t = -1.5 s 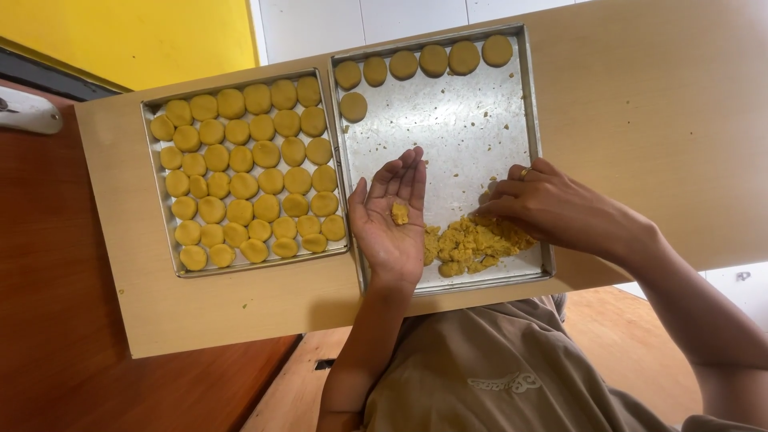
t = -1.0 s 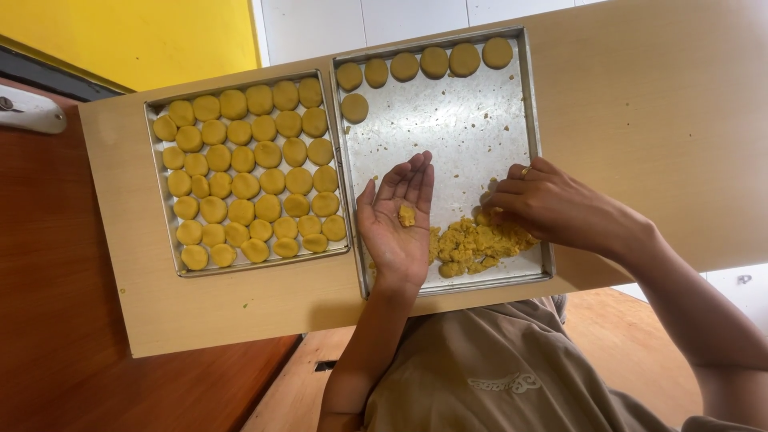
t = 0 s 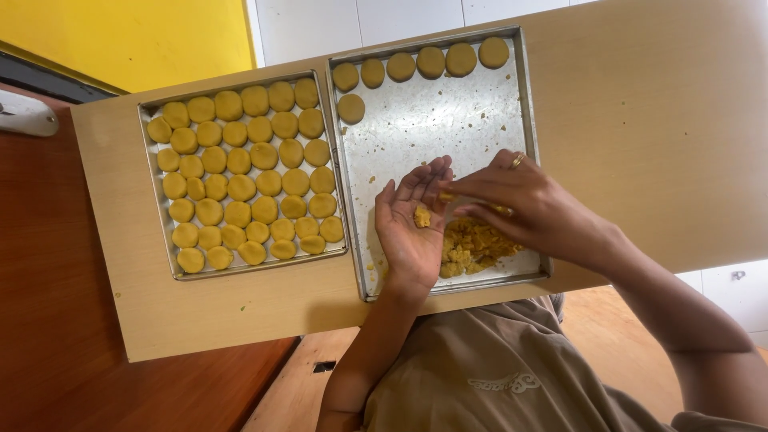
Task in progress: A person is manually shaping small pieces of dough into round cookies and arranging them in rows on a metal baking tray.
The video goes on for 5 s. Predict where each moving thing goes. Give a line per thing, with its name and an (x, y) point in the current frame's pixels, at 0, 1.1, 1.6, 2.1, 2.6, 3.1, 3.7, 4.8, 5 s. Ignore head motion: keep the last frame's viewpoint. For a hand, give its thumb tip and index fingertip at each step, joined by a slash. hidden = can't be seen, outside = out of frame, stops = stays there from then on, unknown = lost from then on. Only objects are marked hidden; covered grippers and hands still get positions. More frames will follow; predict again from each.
small yellow dough piece: (421, 216) (410, 212) (409, 214) (414, 215) (430, 217) (437, 223) (433, 221) hidden hidden
left hand: (387, 187)/(424, 172) (387, 178)/(410, 163) (384, 185)/(406, 167) (389, 184)/(411, 167) (406, 183)/(435, 170) (413, 179)/(447, 165) (413, 177)/(450, 161) (391, 156)/(445, 136) (412, 174)/(465, 152)
right hand: (460, 220)/(447, 199) (496, 227)/(479, 213) (487, 227)/(483, 216) (490, 212)/(487, 209) (458, 210)/(453, 202) (436, 212)/(436, 201) (436, 232)/(431, 213) (434, 300)/(380, 209) (427, 334)/(357, 225)

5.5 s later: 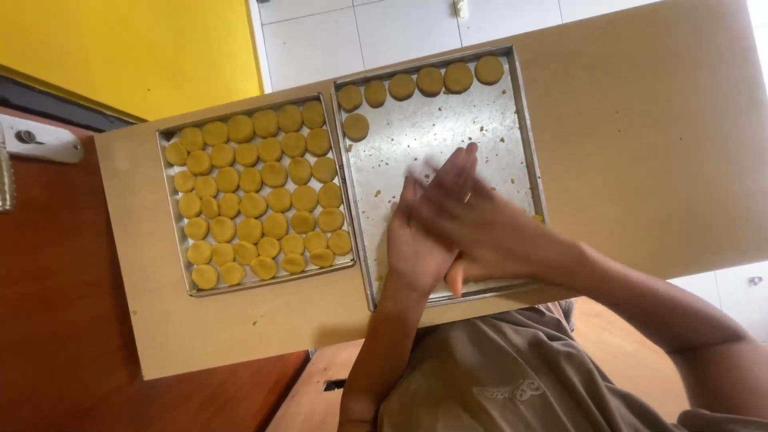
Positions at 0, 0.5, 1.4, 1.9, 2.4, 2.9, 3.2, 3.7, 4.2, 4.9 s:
small yellow dough piece: hidden hidden hidden hidden (449, 214) (445, 212) (443, 211) (440, 209) (436, 206) (427, 187)
left hand: (408, 176)/(462, 150) (420, 169)/(460, 143) (433, 172)/(472, 148) (422, 178)/(468, 158) (423, 163)/(460, 148) (412, 163)/(458, 135) (403, 154)/(458, 119) (396, 152)/(449, 120) (358, 178)/(430, 137) (340, 197)/(383, 149)
right hand: (447, 298)/(399, 200) (413, 324)/(358, 201) (412, 254)/(411, 115) (444, 324)/(368, 239) (505, 236)/(462, 100) (439, 291)/(401, 171) (494, 219)/(440, 116) (465, 261)/(410, 137) (443, 203)/(424, 180) (431, 179)/(427, 176)

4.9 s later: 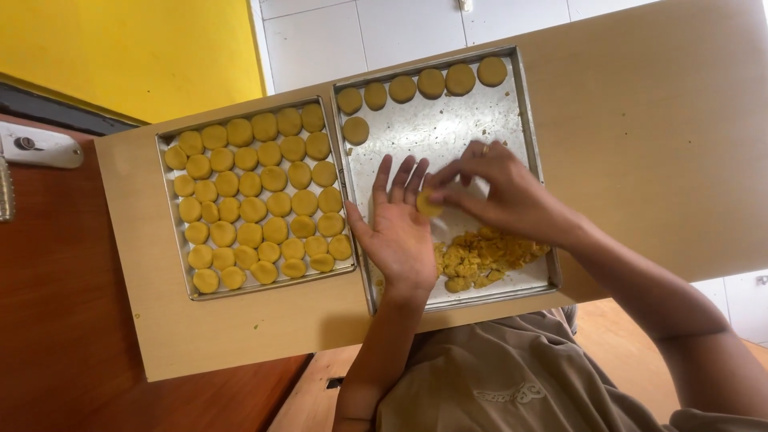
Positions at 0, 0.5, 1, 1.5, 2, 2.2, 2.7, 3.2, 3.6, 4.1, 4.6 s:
small yellow dough piece: (428, 202) (383, 125) stops
small yellow dough piece: hidden hidden hidden hidden hidden hidden hidden hidden (491, 221) (485, 202) (489, 207)
left hand: (342, 210)/(385, 160) (338, 220)/(367, 187) (337, 224)/(367, 193) (325, 224)/(350, 191) (331, 223)/(358, 195) (331, 222)/(358, 195) (334, 221)/(362, 195) (335, 220)/(365, 196) (352, 208)/(377, 191) (360, 204)/(378, 189) (362, 205)/(378, 190)
right hand: (433, 193)/(429, 190) (382, 118)/(384, 111) (381, 132)/(381, 114) (450, 243)/(443, 229) (466, 262)/(469, 248) (483, 251)/(474, 240) (501, 243)/(486, 239) (501, 242)/(484, 237) (495, 228)/(496, 218) (494, 208)/(489, 197) (492, 224)/(493, 205)

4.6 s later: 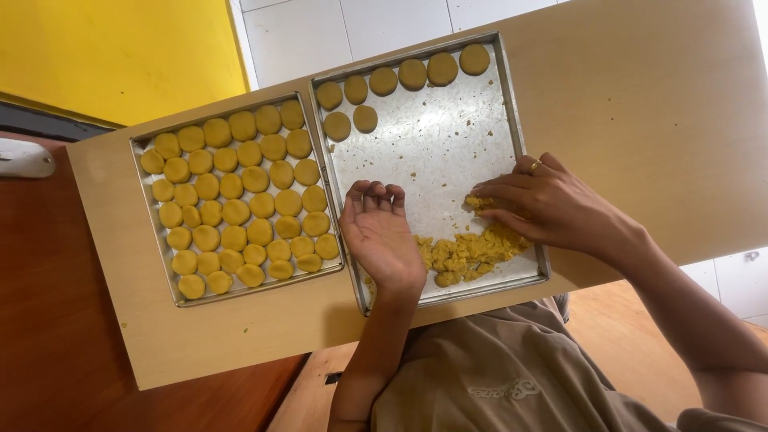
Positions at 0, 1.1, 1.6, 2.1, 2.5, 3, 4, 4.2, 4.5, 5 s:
small yellow dough piece: (475, 202) (472, 199) (477, 228) (451, 232) (431, 231) (422, 229) (407, 225) stops
left hand: (345, 204)/(362, 188) (347, 204)/(364, 188) (351, 202)/(367, 188) (408, 187)/(449, 163) (409, 187)/(447, 167) (395, 181)/(436, 164) (369, 184)/(403, 164) (372, 186)/(399, 165) (380, 184)/(402, 165) (386, 186)/(405, 167)
right hand: (478, 219)/(480, 199) (498, 204)/(477, 199) (476, 230)/(470, 222) (458, 231)/(447, 225) (441, 237)/(430, 228) (434, 248)/(420, 230) (478, 216)/(473, 198) (479, 226)/(480, 210) (486, 238)/(489, 228) (482, 239)/(481, 223)

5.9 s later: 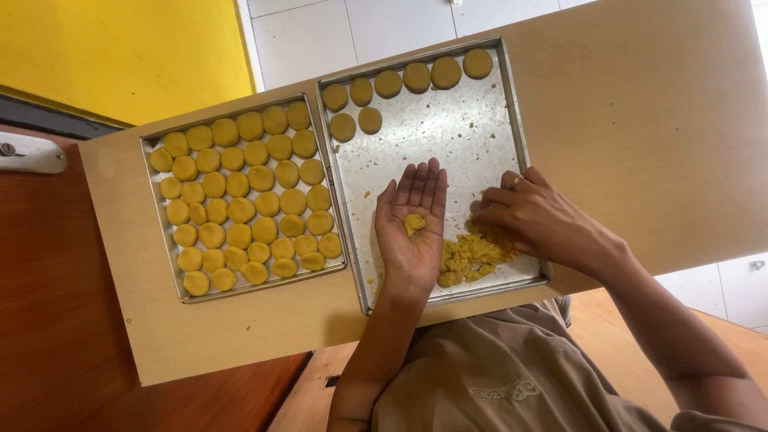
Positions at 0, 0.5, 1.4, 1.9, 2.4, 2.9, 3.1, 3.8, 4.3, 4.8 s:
left hand: (392, 185)/(411, 169) (392, 185)/(411, 169) (397, 185)/(415, 170) (397, 185)/(415, 171) (405, 184)/(427, 167) (409, 181)/(437, 166) (403, 179)/(445, 163) (405, 176)/(443, 162) (409, 180)/(435, 167) (409, 182)/(433, 166)
right hand: (487, 229)/(478, 226) (472, 235)/(480, 224) (475, 223)/(477, 223) (481, 210)/(482, 204) (443, 221)/(444, 221) (428, 241)/(422, 223) (435, 245)/(427, 224) (441, 234)/(428, 231) (461, 233)/(462, 247) (442, 227)/(443, 221)

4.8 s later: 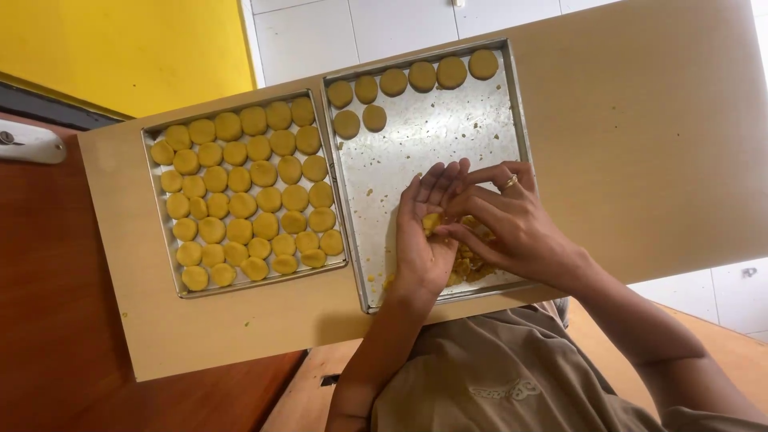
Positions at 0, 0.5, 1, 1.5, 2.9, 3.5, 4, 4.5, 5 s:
small yellow dough piece: (431, 223) (429, 222) (425, 223) (421, 224) hidden (431, 196) (436, 205) (437, 204) (440, 212)
left hand: (414, 180)/(439, 164) (415, 178)/(438, 164) (398, 172)/(432, 163) (391, 176)/(432, 157) (398, 170)/(453, 146) (404, 174)/(448, 153) (411, 172)/(460, 152) (410, 172)/(461, 154) (416, 172)/(473, 157)
right hand: (448, 225)/(449, 219) (443, 226)/(431, 221) (433, 252)/(428, 211) (431, 246)/(421, 224) (440, 231)/(429, 219) (448, 209)/(439, 199) (461, 238)/(436, 198) (455, 214)/(443, 187) (449, 222)/(431, 197)

